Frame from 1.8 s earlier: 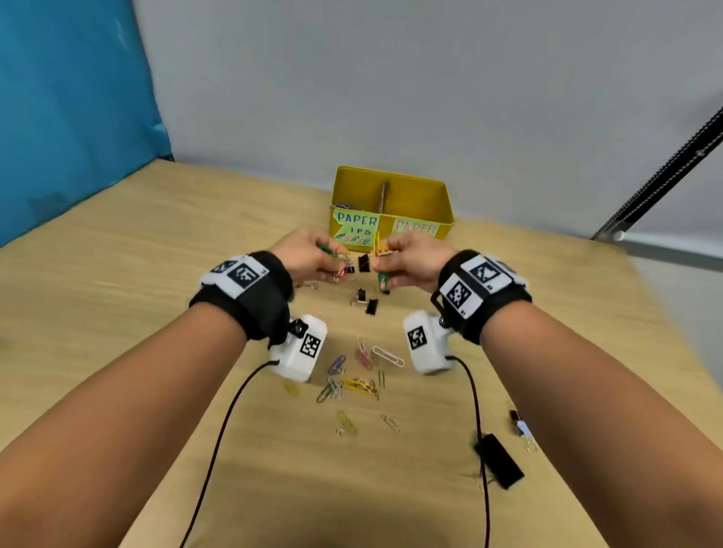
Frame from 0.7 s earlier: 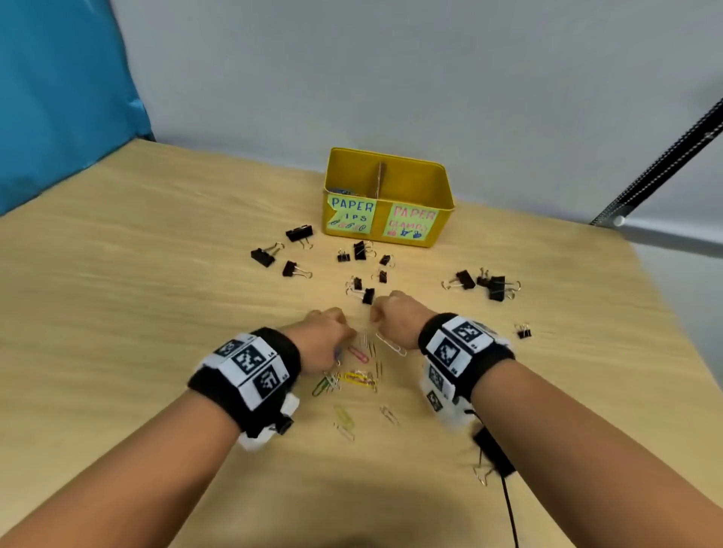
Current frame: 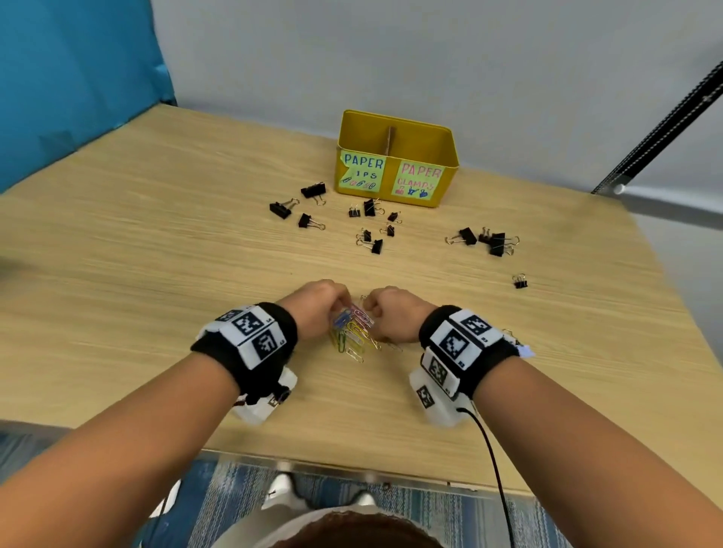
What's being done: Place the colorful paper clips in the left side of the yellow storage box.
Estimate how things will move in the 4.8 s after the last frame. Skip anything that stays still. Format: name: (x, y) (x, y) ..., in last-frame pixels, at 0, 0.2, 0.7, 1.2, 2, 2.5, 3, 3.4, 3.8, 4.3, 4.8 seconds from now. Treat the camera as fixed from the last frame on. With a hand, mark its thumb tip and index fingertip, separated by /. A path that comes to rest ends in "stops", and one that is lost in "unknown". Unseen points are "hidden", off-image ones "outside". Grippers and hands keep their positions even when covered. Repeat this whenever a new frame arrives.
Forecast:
bunch of colorful paper clips: (352, 328) (355, 329) (359, 320) (358, 317) (368, 114) (354, 315) (355, 321) (357, 324) (355, 319) (350, 312) (341, 303)
left hand: (322, 313)/(348, 302) (311, 320)/(350, 291) (343, 327)/(358, 304) (344, 315)/(352, 308) (362, 126)/(363, 115) (367, 152)/(372, 151) (339, 332)/(356, 304) (335, 315)/(353, 308) (343, 323)/(349, 310) (332, 308)/(339, 302) (324, 302)/(332, 300)
right hand: (373, 328)/(368, 308) (377, 353)/(388, 325) (354, 335)/(369, 305) (365, 322)/(364, 314) (372, 124)/(379, 114) (382, 156)/(376, 157) (375, 314)/(356, 310) (368, 352)/(379, 326) (359, 330)/(366, 312) (365, 320)/(360, 309) (362, 309)/(355, 305)

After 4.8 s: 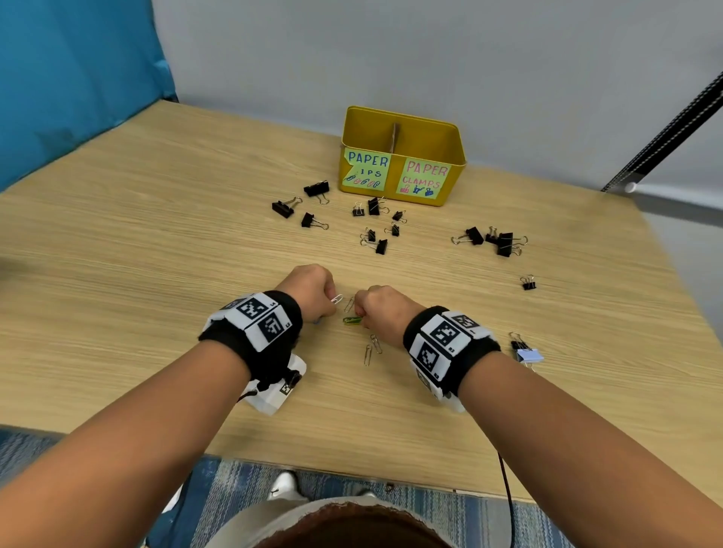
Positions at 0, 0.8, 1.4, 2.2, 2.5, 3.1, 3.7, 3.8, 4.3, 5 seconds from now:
bunch of colorful paper clips: (345, 305) (332, 264) (365, 114) hidden hidden hidden hidden hidden hidden hidden
left hand: (327, 304)/(335, 301) (323, 273)/(333, 264) (361, 113)/(360, 105) (360, 321)/(350, 294) (356, 314)/(356, 308) (356, 304)/(353, 302) (376, 351)/(359, 338) (368, 352)/(359, 341) (364, 344)/(351, 343) (377, 156)/(375, 174)
right hand: (366, 311)/(359, 306) (381, 276)/(381, 273) (378, 115)/(378, 118) (362, 337)/(383, 319) (370, 329)/(375, 324) (373, 322)/(368, 317) (372, 334)/(383, 327) (374, 333)/(380, 327) (385, 332)/(386, 331) (405, 138)/(407, 141)

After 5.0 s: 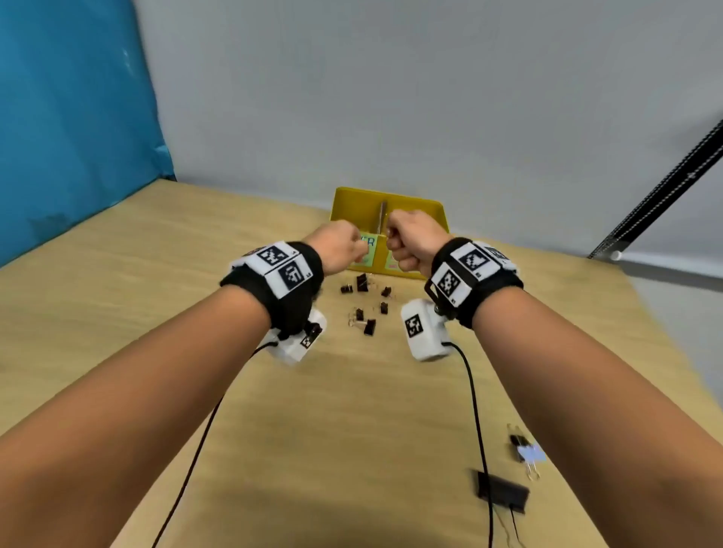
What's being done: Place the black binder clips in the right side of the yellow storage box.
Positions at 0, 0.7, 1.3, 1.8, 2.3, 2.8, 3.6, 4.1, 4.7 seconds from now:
medium black binder clip: hidden hidden (298, 261) (335, 281) (369, 299) (395, 300) (427, 247) hidden hidden
medium black binder clip: (296, 300) (296, 300) (296, 295) (322, 292) (322, 314) (339, 309) hidden hidden hidden
bunch of small black binder clips: (367, 305) (367, 305) (367, 305) (367, 305) (367, 305) (367, 305) (367, 305) (367, 305) (401, 307)
left hand: (362, 244)/(361, 261) (342, 206)/(345, 198) (305, 310)/(293, 262) (332, 305)/(313, 276) (319, 327)/(315, 311) (333, 318)/(332, 307) (414, 226)/(412, 208) (375, 342)/(390, 303) (390, 314)/(402, 300)
right hand: (389, 225)/(390, 231) (378, 193)/(369, 193) (302, 305)/(295, 253) (340, 311)/(340, 277) (391, 295)/(366, 296) (399, 297)/(394, 291) (420, 258)/(411, 249) (432, 226)/(431, 219) (397, 326)/(399, 313)

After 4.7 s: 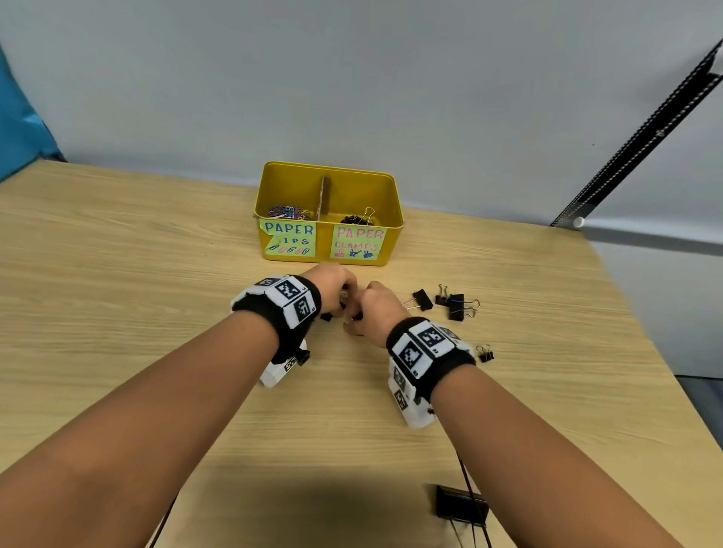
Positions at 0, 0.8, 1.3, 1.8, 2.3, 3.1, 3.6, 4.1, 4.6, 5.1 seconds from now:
bunch of small black binder clips: (348, 308) (324, 311) (332, 234) hidden hidden hidden hidden hidden hidden hidden
medium black binder clip: (421, 299) (421, 299) (421, 299) (421, 299) (416, 311) (408, 329) (347, 176) hidden hidden hidden
cluster of black binder clips: (455, 305) (455, 305) (455, 305) (455, 305) (461, 328) (460, 355) (382, 170) hidden hidden hidden
small black binder clip: (486, 355) hidden hidden hidden (477, 364) (469, 380) hidden hidden hidden hidden
light blue and black binder clip pair: (488, 454) (488, 454) (488, 454) (488, 454) (488, 454) (488, 454) (488, 454) (488, 454) (493, 469) (420, 327)
large black binder clip: (461, 505) (461, 505) (461, 505) (461, 505) (461, 505) (461, 505) (461, 505) (461, 505) (439, 495) (354, 317)
left hand: (339, 313)/(352, 295) (325, 306)/(336, 305) (337, 231)/(349, 223) (378, 214)/(377, 201) (464, 348)/(464, 301) (408, 355)/(412, 333) (365, 194)/(360, 167) (453, 367)/(441, 340) (443, 510)/(432, 473) (360, 330)/(342, 309)
right hand: (347, 326)/(350, 310) (380, 330)/(374, 327) (388, 205)/(379, 194) (438, 231)/(429, 216) (456, 391)/(465, 354) (451, 371)/(443, 352) (374, 188)/(372, 159) (444, 346)/(433, 326) (472, 449)/(464, 428) (401, 310)/(399, 296)

